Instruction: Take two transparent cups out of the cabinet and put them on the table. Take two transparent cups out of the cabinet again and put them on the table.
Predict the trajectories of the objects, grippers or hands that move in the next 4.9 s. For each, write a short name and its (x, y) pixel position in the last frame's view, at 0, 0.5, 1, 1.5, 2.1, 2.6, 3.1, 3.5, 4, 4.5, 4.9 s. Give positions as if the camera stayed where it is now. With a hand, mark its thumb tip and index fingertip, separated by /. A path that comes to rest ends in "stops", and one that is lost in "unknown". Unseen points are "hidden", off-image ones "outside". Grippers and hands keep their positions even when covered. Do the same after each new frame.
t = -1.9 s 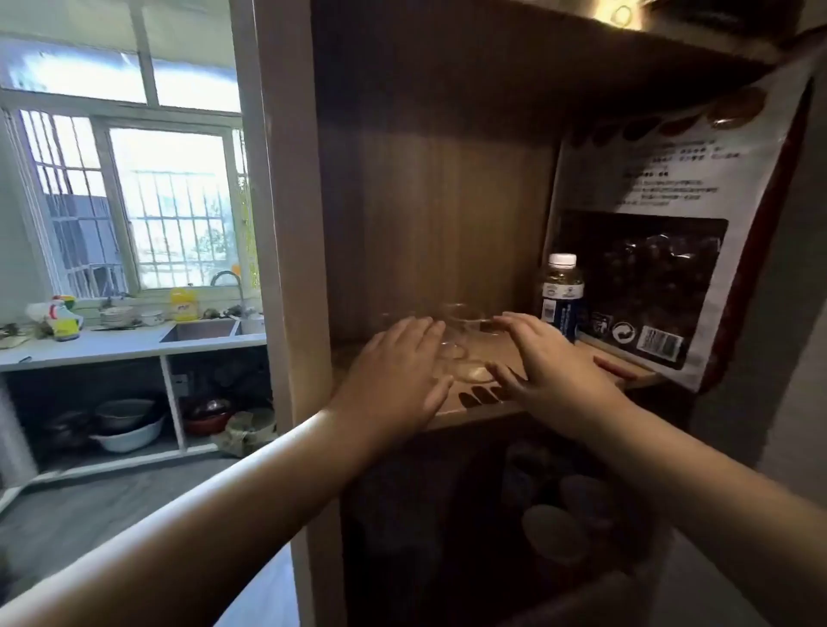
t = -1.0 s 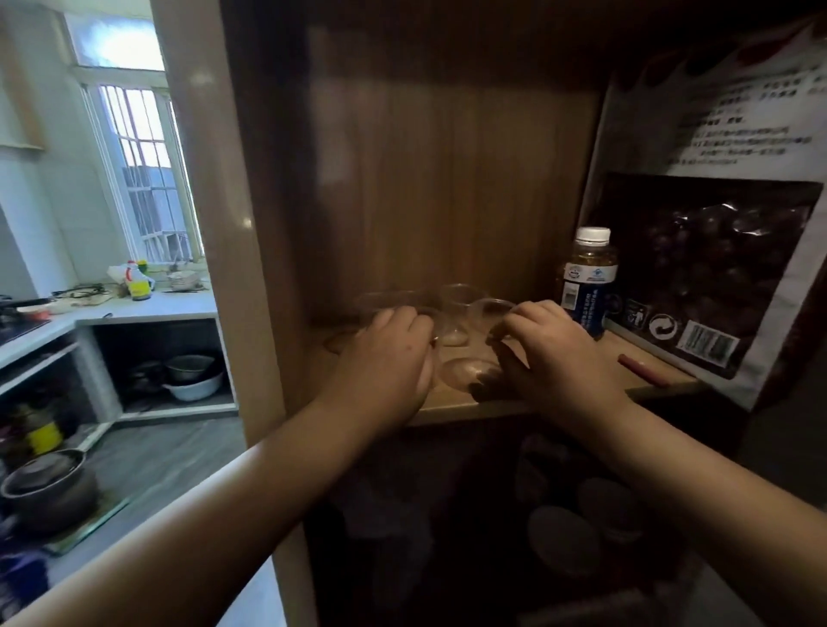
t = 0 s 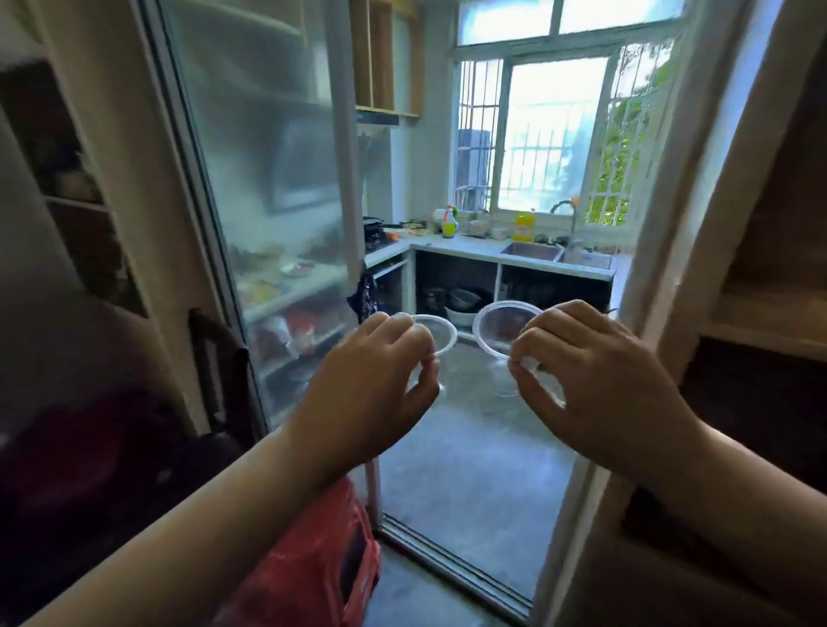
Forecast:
transparent plastic cup: (430, 349) outside outside outside outside outside outside outside outside outside hidden
transparent plastic cup: (507, 344) outside outside outside outside outside outside outside outside hidden hidden
left hand: (430, 361)/(419, 363) outside outside outside outside outside outside outside outside outside outside/(23, 285)
right hand: (518, 356)/(520, 362) outside outside outside outside outside outside outside outside outside outside/(44, 289)

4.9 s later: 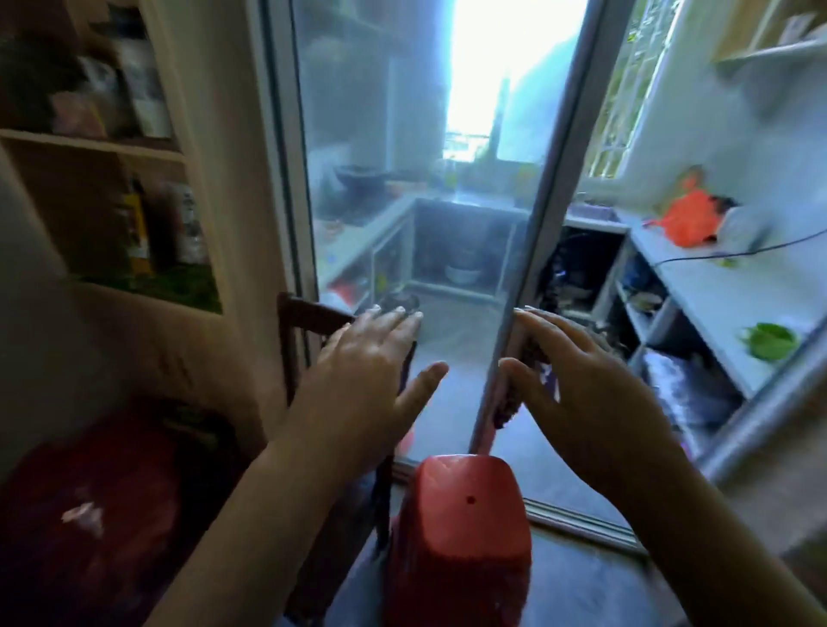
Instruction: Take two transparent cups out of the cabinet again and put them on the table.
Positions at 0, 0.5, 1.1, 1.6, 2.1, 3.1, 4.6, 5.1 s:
left hand: (447, 357)/(423, 301) outside outside outside outside outside outside unknown
right hand: (499, 360)/(513, 309) outside outside outside outside outside outside outside

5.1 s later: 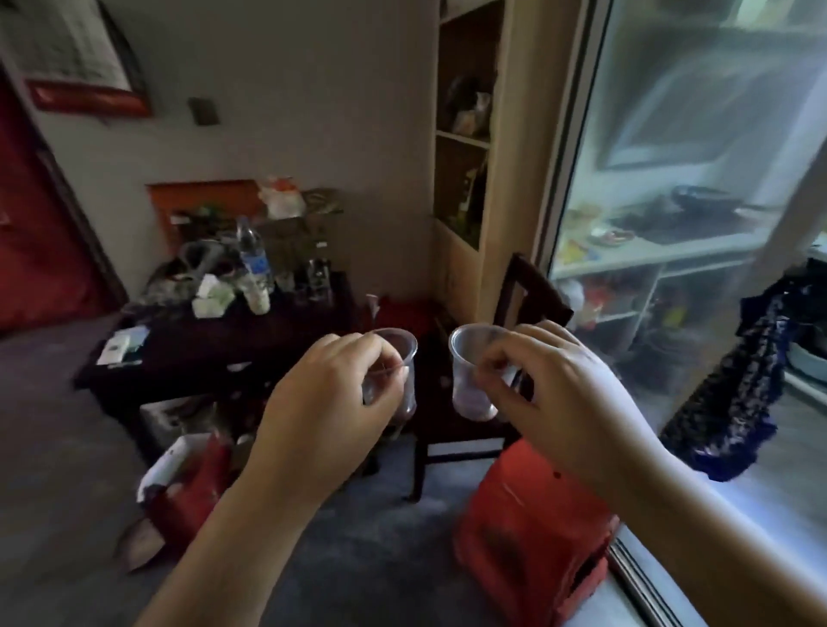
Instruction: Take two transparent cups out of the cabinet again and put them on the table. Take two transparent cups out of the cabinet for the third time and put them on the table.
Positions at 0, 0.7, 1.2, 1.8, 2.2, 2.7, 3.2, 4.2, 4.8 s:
transparent plastic cup: (392, 370) (253, 287) (261, 272) (277, 265) (290, 271) (298, 288) (302, 293) hidden hidden
transparent plastic cup: (479, 371) (322, 288) (293, 267) (306, 260) (317, 269) (321, 288) (320, 293) (277, 233) hidden
left hand: (402, 374)/(397, 378) (256, 287)/(254, 288) (262, 270)/(260, 271) (276, 265)/(276, 264) (293, 274)/(292, 272) (304, 293)/(304, 292) (305, 301)/(305, 299) (277, 228)/(279, 223) (365, 195)/(396, 180)
right hand: (478, 376)/(484, 375) (320, 287)/(319, 290) (295, 267)/(291, 266) (308, 263)/(303, 259) (319, 268)/(313, 268) (323, 287)/(319, 289) (322, 293)/(316, 293) (297, 226)/(308, 220) (378, 204)/(414, 184)

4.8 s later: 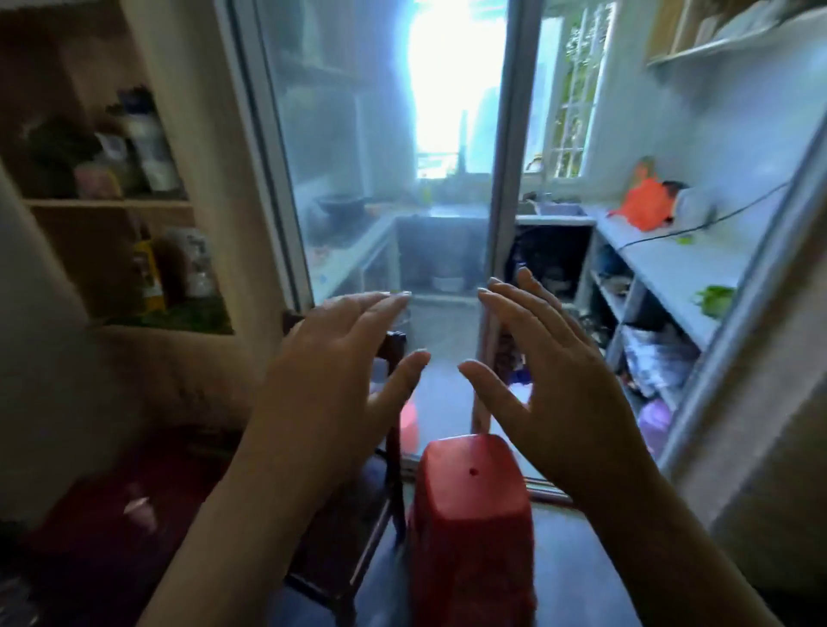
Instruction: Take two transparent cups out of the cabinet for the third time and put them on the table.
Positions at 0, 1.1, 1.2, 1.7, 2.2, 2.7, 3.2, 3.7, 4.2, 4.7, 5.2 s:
left hand: (426, 352)/(407, 298) outside outside outside outside outside outside outside outside outside outside
right hand: (462, 353)/(479, 290) outside outside outside outside outside outside outside outside outside outside/(814, 626)

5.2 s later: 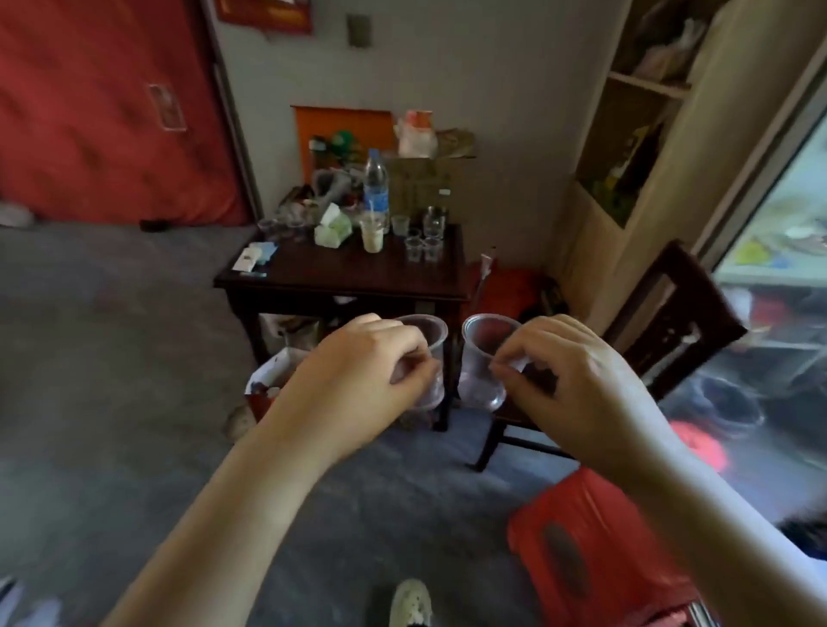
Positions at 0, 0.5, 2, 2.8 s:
transparent plastic cup: (421, 358) (419, 217) (427, 242) (415, 251)
transparent plastic cup: (487, 359) (454, 217) (451, 239) (437, 252)
left hand: (438, 365)/(421, 375) (428, 217)/(417, 228) (430, 245)/(431, 243) (415, 257)/(419, 255)
right hand: (495, 367)/(500, 370) (464, 230)/(457, 223) (455, 240)/(452, 242) (443, 257)/(436, 255)

